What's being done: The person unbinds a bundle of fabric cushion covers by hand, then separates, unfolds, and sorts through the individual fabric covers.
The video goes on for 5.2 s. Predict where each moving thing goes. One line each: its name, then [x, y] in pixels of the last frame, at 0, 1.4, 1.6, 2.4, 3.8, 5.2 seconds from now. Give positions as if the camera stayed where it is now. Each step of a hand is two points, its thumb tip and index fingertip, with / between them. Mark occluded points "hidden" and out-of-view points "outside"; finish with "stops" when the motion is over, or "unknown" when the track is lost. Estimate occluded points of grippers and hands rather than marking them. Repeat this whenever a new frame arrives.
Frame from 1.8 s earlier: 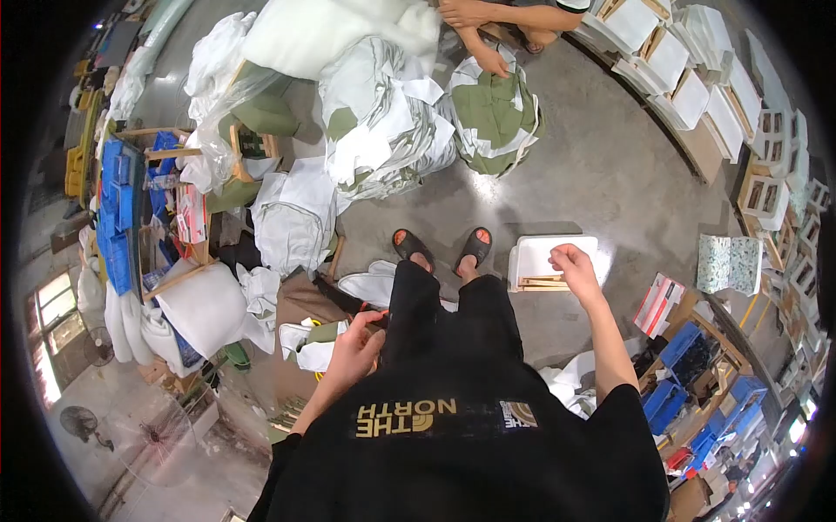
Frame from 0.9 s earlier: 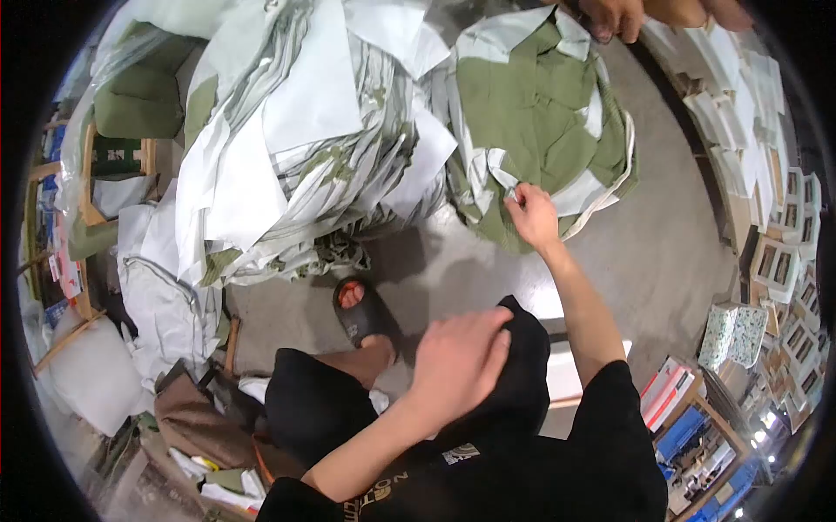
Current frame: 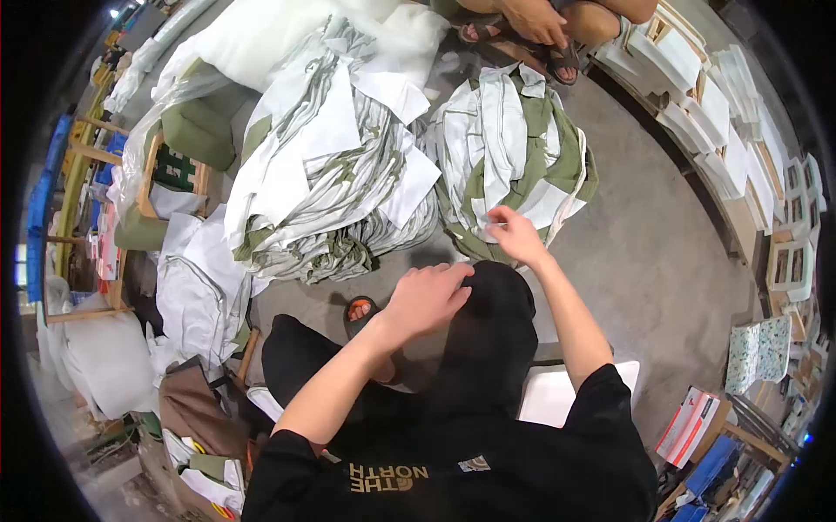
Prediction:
left hand: [467, 292]/[469, 273] [485, 243]/[495, 226] [478, 224]/[492, 206] [507, 230]/[491, 180] [373, 272]/[370, 239] outside
right hand: [489, 227]/[491, 215] [618, 397]/[636, 392] [642, 493]/[633, 508] [564, 380]/[571, 371] [551, 364]/[588, 377] [554, 366]/[586, 379]

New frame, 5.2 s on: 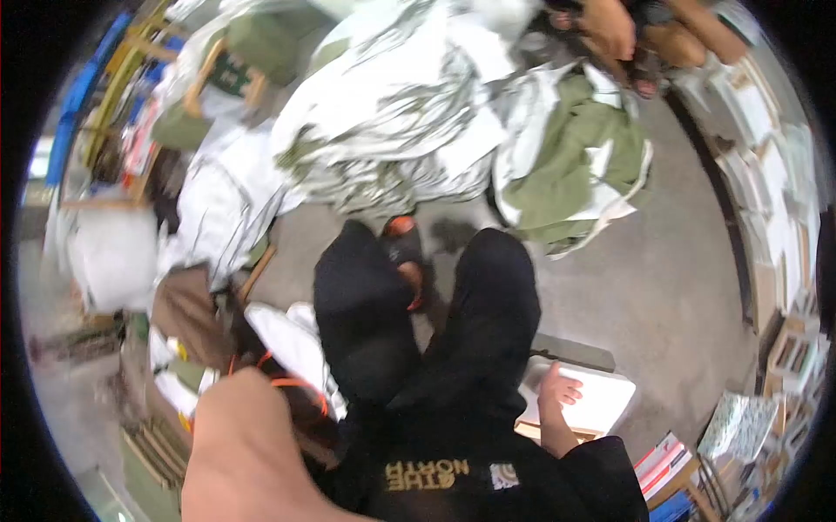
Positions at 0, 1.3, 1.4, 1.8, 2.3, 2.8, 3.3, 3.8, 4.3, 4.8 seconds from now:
stack of green and white covers with white flaps: [392, 91] [329, 76] [335, 68] [357, 63] [374, 67] [405, 59] [499, 55] [529, 100] [484, 77] [484, 77]
stack of grey-lined green zippered cushion covers: [379, 183] [379, 183] [379, 183] [379, 183] [379, 183] [379, 183] [379, 183] [379, 183] [379, 183] [350, 143]
left hand: outside [304, 215]/[312, 207] [299, 202]/[308, 193] [283, 141]/[292, 143] [297, 137]/[304, 148] [351, 93]/[359, 99] [543, 70]/[548, 64] [376, 109]/[387, 104] [321, 186]/[312, 183] [325, 199]/[317, 189]
right hand: [556, 362]/[582, 385] [322, 126]/[305, 100] [320, 114]/[311, 94] [332, 83]/[334, 74] [338, 63]/[343, 61] [379, 40]/[384, 48] [599, 45]/[589, 49] [635, 107]/[625, 103] [307, 103]/[308, 88] [300, 151]/[304, 130]

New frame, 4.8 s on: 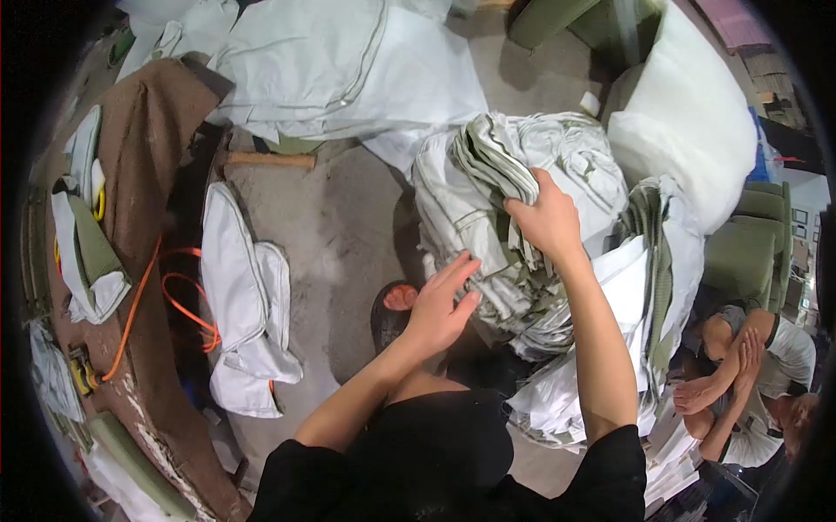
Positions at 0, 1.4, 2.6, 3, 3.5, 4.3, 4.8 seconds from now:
left hand: [475, 295]/[476, 263] [469, 238]/[469, 237] [545, 259]/[536, 241] [500, 235]/[499, 238] [483, 252]/[483, 250] [479, 260]/[478, 258] [519, 325]/[497, 328]
right hand: [515, 204]/[535, 178] [596, 194]/[603, 175] [543, 220]/[567, 186] [568, 209]/[578, 185] [506, 265]/[534, 211] [609, 201]/[608, 189] [593, 259]/[599, 238]

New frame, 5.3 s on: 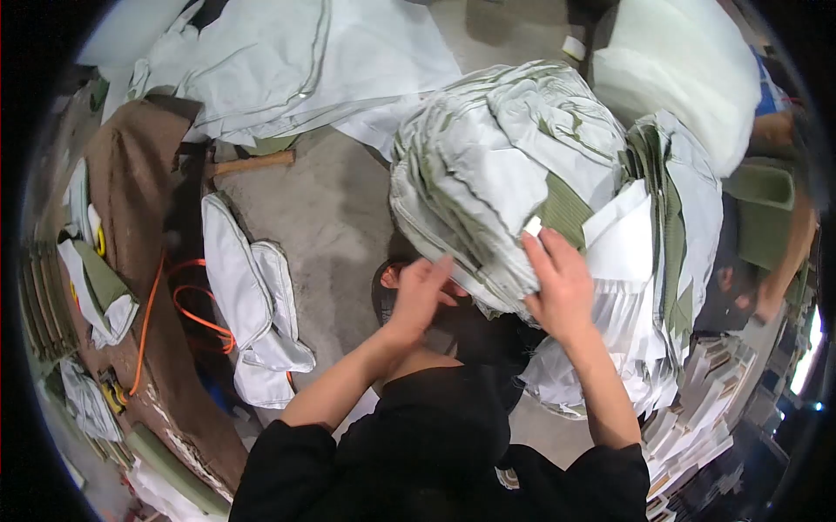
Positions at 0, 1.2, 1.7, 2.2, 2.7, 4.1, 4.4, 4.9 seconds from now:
stack of grey-lined green zippered cushion covers: [503, 183] [505, 179] [498, 177] [509, 170] [501, 166] [506, 160] [505, 169] [497, 165]
left hand: [447, 258]/[456, 270] [455, 237]/[434, 209] [440, 245]/[420, 223] [440, 244]/[424, 225] [439, 243]/[419, 222] [523, 207]/[511, 188] [508, 216]/[499, 198] [490, 227]/[479, 202]
right hand: [537, 286]/[532, 236] [503, 159]/[518, 133] [664, 94]/[656, 102] [575, 162]/[587, 155] [534, 228]/[526, 193] [563, 134]/[580, 111] [587, 124]/[597, 121] [496, 175]/[532, 123]

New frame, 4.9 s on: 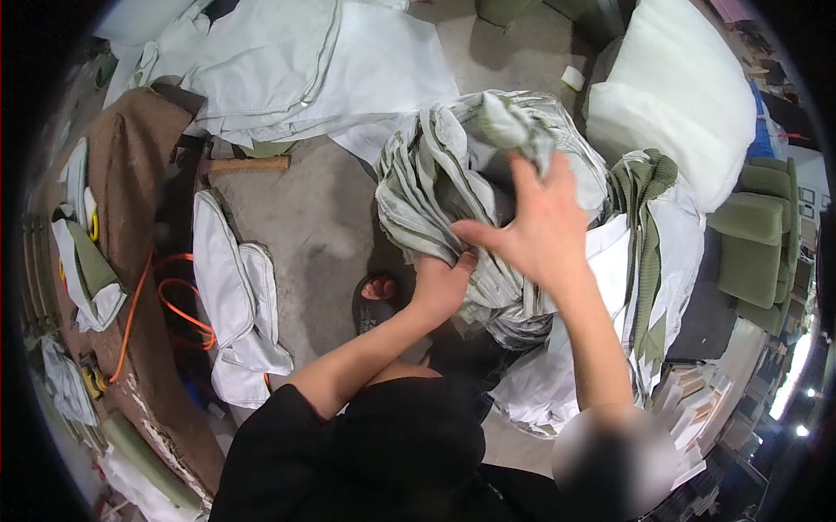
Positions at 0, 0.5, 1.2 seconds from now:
right hand: [480, 208]/[520, 160] [491, 197]/[490, 176] [486, 204]/[494, 176]

